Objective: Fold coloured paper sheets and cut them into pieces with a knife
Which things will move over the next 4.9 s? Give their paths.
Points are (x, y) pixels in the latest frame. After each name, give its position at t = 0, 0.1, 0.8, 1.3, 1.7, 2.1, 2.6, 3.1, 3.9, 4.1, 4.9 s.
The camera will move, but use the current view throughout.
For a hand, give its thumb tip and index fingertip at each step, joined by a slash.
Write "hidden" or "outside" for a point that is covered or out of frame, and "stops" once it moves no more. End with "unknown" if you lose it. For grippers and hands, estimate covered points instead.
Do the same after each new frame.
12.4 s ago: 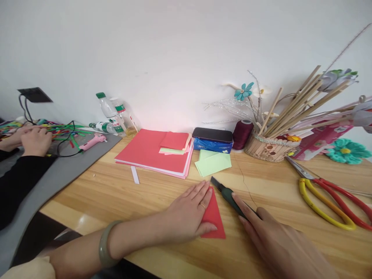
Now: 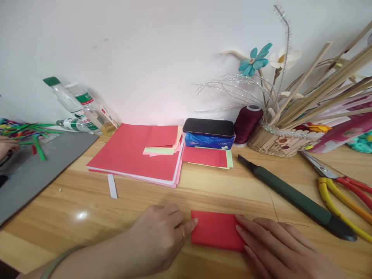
dark green utility knife: (294, 197) (294, 197) (294, 197) (294, 197) (294, 197) (294, 197) (294, 197) (294, 197) (294, 197) (294, 197) (284, 191)
small red paper sheet: (217, 229) (218, 230) (218, 232) (217, 230) (216, 231) (220, 231) (206, 228) (210, 230) (253, 271) outside (194, 220)
left hand: (188, 230)/(192, 228) (189, 227)/(185, 231) (207, 226)/(207, 221) (207, 255)/(222, 240) (202, 270)/(209, 248) (199, 265)/(211, 243) (179, 255)/(195, 240) (195, 243)/(193, 246) (202, 231)/(196, 229) (206, 237)/(202, 219) (203, 228)/(192, 220)

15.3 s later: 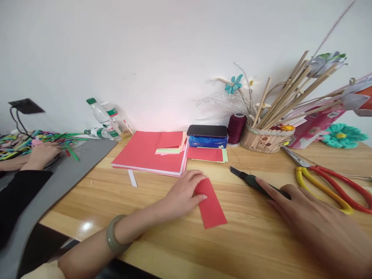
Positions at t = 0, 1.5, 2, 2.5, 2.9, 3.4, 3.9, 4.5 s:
small red paper sheet: (205, 154) hidden (211, 156) (214, 155) (211, 153) (208, 157) (231, 142) (207, 170)
small red paper sheet: (210, 203) hidden (212, 167) (215, 159) (212, 156) (208, 158) (231, 143) (207, 172)
pile of light green paper pieces: (224, 155) hidden (211, 148) (217, 140) (212, 142) (207, 153) (218, 138) (201, 163)

